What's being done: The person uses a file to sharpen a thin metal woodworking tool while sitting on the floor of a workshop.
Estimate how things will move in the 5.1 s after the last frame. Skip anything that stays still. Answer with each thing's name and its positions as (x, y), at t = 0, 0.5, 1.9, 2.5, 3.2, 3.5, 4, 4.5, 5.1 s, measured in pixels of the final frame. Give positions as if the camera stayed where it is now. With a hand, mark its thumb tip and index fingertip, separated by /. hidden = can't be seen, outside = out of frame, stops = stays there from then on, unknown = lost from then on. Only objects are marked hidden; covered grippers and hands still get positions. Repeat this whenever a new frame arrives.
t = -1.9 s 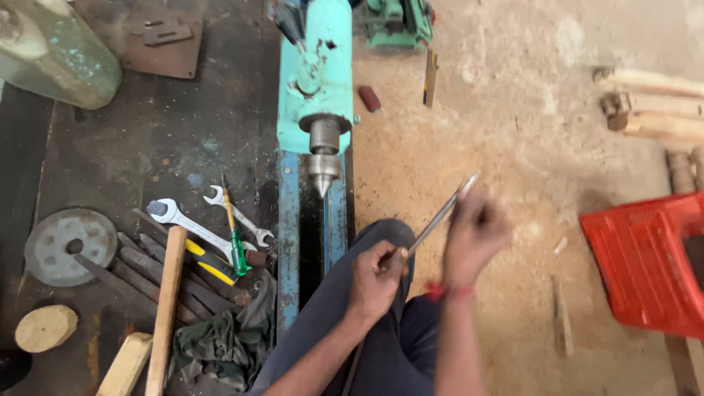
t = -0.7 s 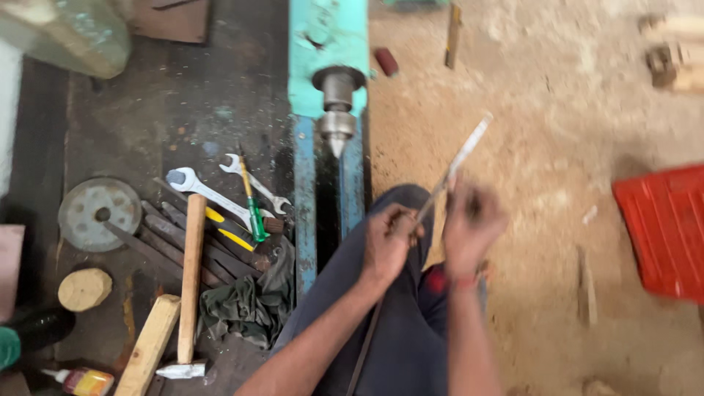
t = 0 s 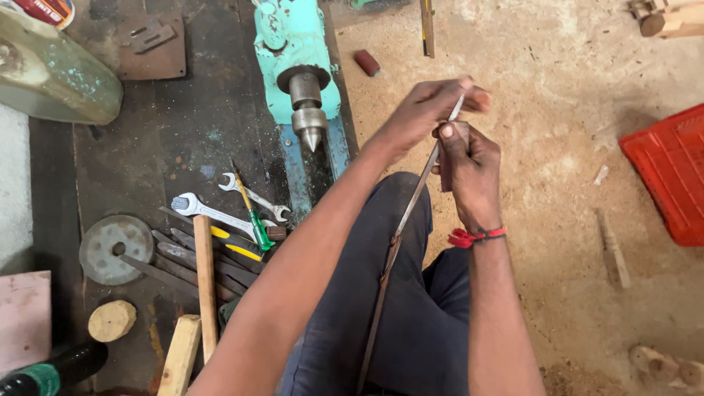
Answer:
metal wing divider (compass): (396, 239) (389, 222) (380, 222) (379, 227) (381, 229) (382, 229) (381, 228) (380, 226) (380, 214)
folded piece of brown sandpaper: (447, 167) (440, 152) (412, 209) (427, 197) (422, 208) (423, 201) (436, 181) (420, 204) (429, 191)
left hand: (468, 82)/(485, 97) (435, 72)/(438, 96) (436, 76)/(462, 82) (447, 86)/(467, 91) (446, 89)/(466, 90) (442, 87)/(460, 89) (439, 89)/(458, 88) (438, 87)/(455, 90) (425, 61)/(443, 87)
right hand: (447, 126)/(435, 136) (421, 147)/(423, 150) (404, 191)/(412, 201) (412, 187)/(420, 198) (410, 189)/(413, 195) (411, 186)/(414, 191) (421, 176)/(420, 180) (412, 181)/(416, 193) (421, 184)/(417, 184)

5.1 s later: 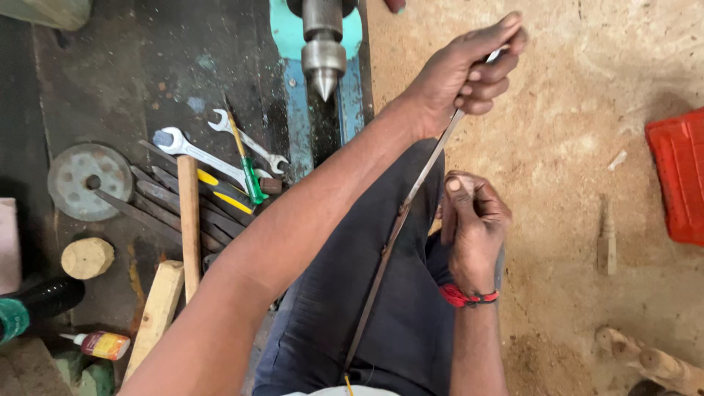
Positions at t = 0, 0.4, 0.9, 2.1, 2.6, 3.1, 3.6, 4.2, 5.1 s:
metal wing divider (compass): (403, 210) (397, 213) (398, 206) (407, 213) (417, 213) (412, 216) (411, 212) (412, 214) (494, 237)
folded piece of brown sandpaper: (462, 189) (469, 167) (440, 188) (448, 207) (468, 167) (444, 215) (450, 201) (444, 214) (504, 253)
left hand: (500, 27)/(511, 65) (531, 48)/(538, 84) (511, 34)/(521, 72) (520, 46)/(528, 80) (518, 56)/(527, 87) (520, 45)/(525, 79) (516, 43)/(520, 79) (523, 32)/(527, 70) (657, 25)/(696, 37)
right hand: (454, 180)/(448, 178) (450, 152)/(455, 153) (440, 171)/(436, 172) (437, 191)/(438, 193) (457, 160)/(463, 164) (433, 197)/(432, 198) (437, 182)/(441, 191) (426, 190)/(431, 190) (544, 211)/(524, 198)

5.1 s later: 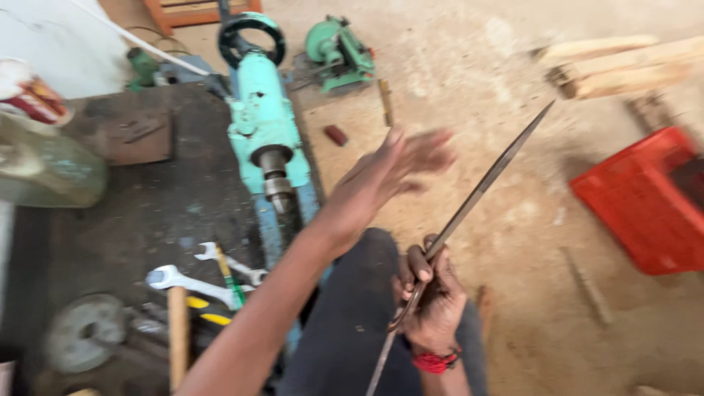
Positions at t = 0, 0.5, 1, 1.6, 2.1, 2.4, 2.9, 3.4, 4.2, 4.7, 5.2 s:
metal wing divider (compass): (420, 280) (428, 272) (367, 291) (368, 259) (365, 291) (368, 286) (362, 289) (361, 285) (363, 293) (387, 287) (392, 307)
folded piece of brown sandpaper: (431, 291) (446, 284) (458, 278) (436, 280) (399, 292) (385, 284) (402, 258) (393, 279) (413, 254) (393, 297) (401, 318)
left hand: (393, 135)/(446, 132) (401, 281)/(398, 253) (364, 291)/(363, 291) (361, 249)/(365, 257) (360, 302)/(330, 292) (363, 295)/(333, 274) (358, 294)/(340, 268) (357, 288)/(339, 261) (360, 301)/(346, 275) (376, 294)/(367, 259) outside
right hand: (449, 252)/(429, 245) (461, 241)/(440, 243) (476, 247)/(465, 244) (434, 255)/(430, 252) (386, 291)/(390, 285) (373, 285)/(382, 275) (385, 253)/(390, 252) (377, 279)/(382, 276) (398, 243)/(400, 243) (390, 260)/(388, 261) (391, 279)/(388, 284)

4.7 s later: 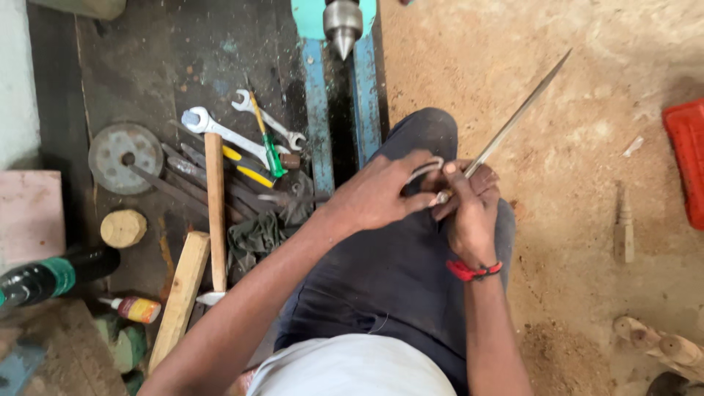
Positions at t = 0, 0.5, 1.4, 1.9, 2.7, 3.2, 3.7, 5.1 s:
metal wing divider (compass): (442, 197) (433, 219) (436, 221) (436, 220) (433, 216) (398, 204) (403, 212) (395, 205)
folded piece of brown sandpaper: (444, 209) (441, 232) (439, 235) (441, 233) (458, 200) (472, 206) (432, 198) (443, 177)
left hand: (433, 202)/(426, 161) (306, 336)/(302, 310) (291, 333)/(281, 313) (308, 294)/(303, 255) (434, 229)/(422, 182) (400, 211)/(408, 174) (405, 228)/(397, 206) (393, 222)/(384, 179)
right hand: (452, 168)/(448, 169) (441, 190)/(435, 195) (441, 193)/(435, 198) (440, 192)/(433, 198) (435, 187)/(435, 200) (477, 188)/(467, 173) (425, 197)/(435, 189) (427, 178)/(424, 179)

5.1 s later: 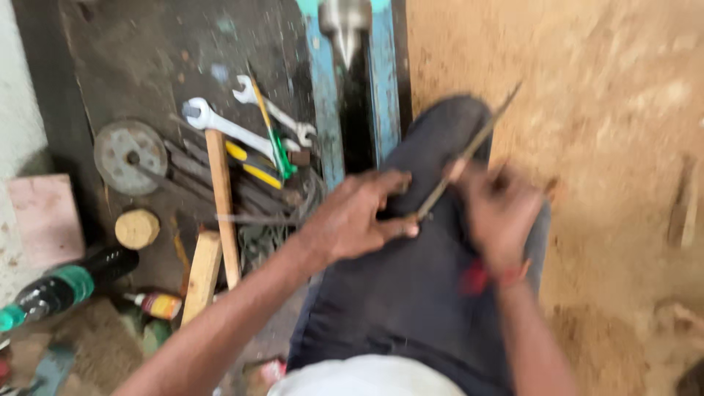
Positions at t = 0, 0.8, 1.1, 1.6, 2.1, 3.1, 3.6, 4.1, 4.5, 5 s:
metal wing divider (compass): (419, 216) (417, 223) (422, 221) (419, 223) (396, 244) (406, 221) (406, 228) (409, 228) stops
folded piece of brown sandpaper: (480, 180) (451, 223) (467, 209) (486, 185) (514, 167) (509, 130) (480, 177) (507, 129) (508, 141) (496, 154)
left hand: (416, 237)/(407, 183) (418, 237)/(408, 181) (418, 234)/(408, 177) (418, 244)/(407, 188) (390, 260)/(391, 204) (408, 235)/(372, 232) (408, 236)/(370, 234) (408, 245)/(369, 249) (412, 237)/(372, 239) (413, 246)/(375, 244)
right hand: (459, 182)/(455, 181) (447, 195)/(456, 198) (442, 196)/(457, 209) (475, 173)/(488, 184) (500, 163)/(501, 159) (483, 122)/(488, 136) (469, 153)/(474, 164) (491, 122)/(496, 143) (482, 133)/(487, 142) (480, 134)/(486, 140)

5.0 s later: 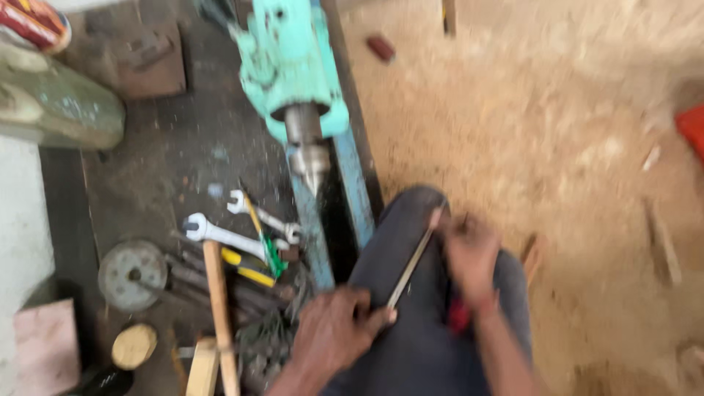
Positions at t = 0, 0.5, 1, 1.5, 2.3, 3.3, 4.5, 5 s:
folded piece of brown sandpaper: (453, 224) (484, 187) (458, 221) (459, 221) (460, 223) (464, 213) (469, 211) (462, 208)
right hand: (436, 210)/(443, 214) (475, 176)/(476, 185) (447, 221)/(450, 213) (451, 216)/(452, 214) (452, 214)/(452, 222) stops

